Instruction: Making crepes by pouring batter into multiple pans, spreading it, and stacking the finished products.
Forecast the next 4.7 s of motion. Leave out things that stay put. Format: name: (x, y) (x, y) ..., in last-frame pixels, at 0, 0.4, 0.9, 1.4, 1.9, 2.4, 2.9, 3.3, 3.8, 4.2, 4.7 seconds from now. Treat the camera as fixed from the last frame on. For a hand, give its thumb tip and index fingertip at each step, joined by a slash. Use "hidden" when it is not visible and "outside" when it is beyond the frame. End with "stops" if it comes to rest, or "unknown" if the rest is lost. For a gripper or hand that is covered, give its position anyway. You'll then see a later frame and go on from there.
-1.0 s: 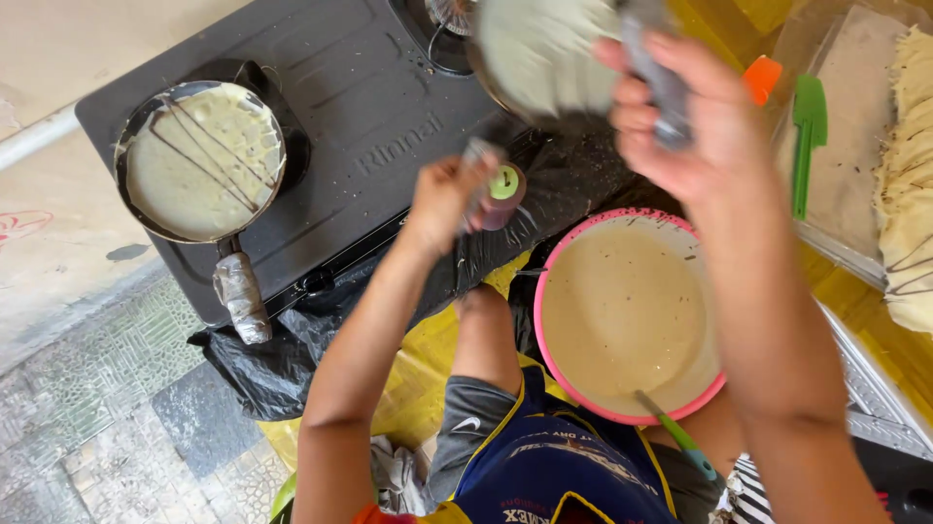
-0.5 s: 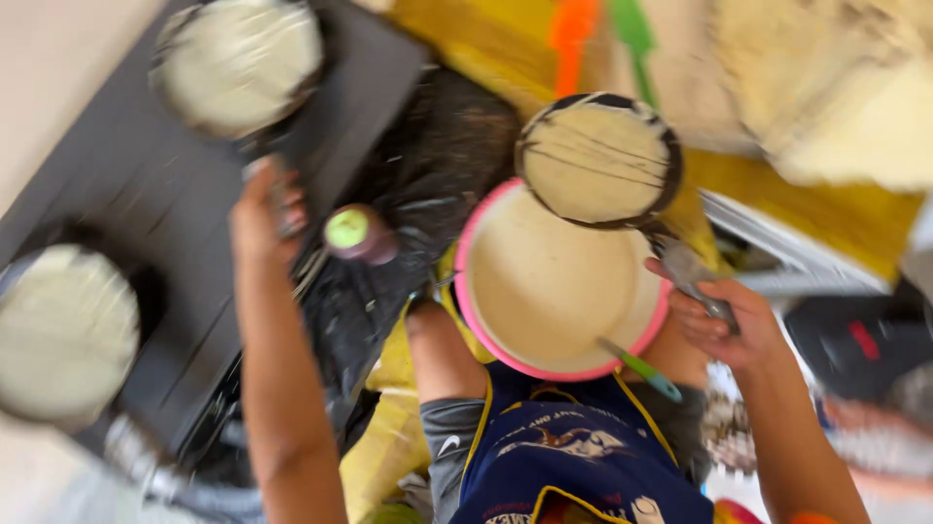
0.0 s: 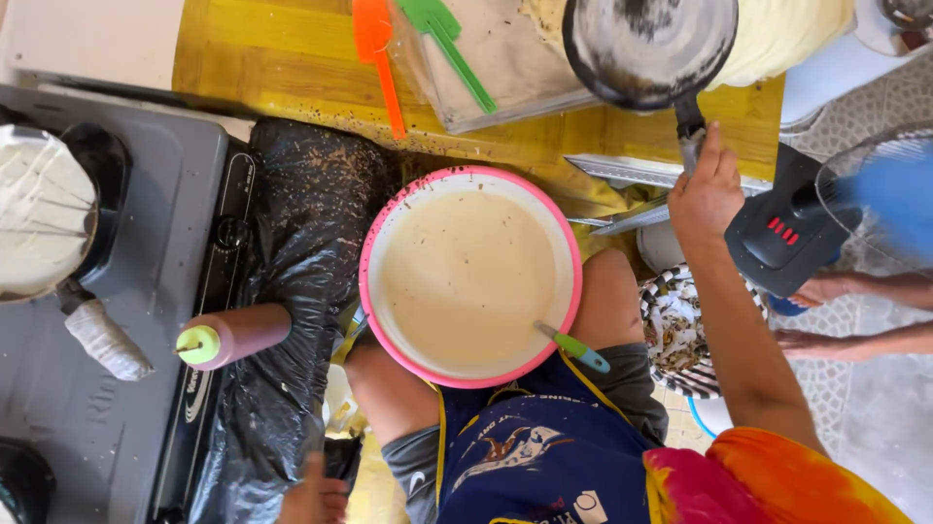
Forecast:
black frying pan with wrapped handle: (650, 41) (668, 30) (117, 369) (196, 483) (466, 326) (452, 322) outside (376, 350) (431, 311) (421, 296) (393, 301)
chocolate squeeze bottle with green cap: (236, 335) (236, 335) (240, 329) (244, 322) (517, 315) (553, 341) (237, 320) stops
ladle with green handle: (569, 345) (569, 345) (569, 345) (569, 345) (569, 345) (569, 345) (558, 342) (549, 339) (589, 279) (531, 306) (474, 273)
cooked crepe with chocolate stripes: (547, 130) (640, 90) stops
left hand: (315, 450)/(346, 488) (376, 440)/(395, 470) (417, 424)/(399, 402) outside (476, 428)/(477, 442) (461, 436)/(465, 451) outside (421, 479)/(409, 509) (421, 414)/(397, 433) (411, 384)/(416, 404) (395, 396)/(416, 409)
right hand: (685, 175)/(717, 124) (704, 159)/(733, 109) (387, 421)/(368, 418) (235, 334)/(232, 305) (499, 342)/(508, 285) (515, 368)/(546, 303) (238, 348)/(234, 282) (572, 365)/(564, 345) (654, 289)/(665, 284) (638, 339)/(611, 309) (585, 310)/(558, 291)

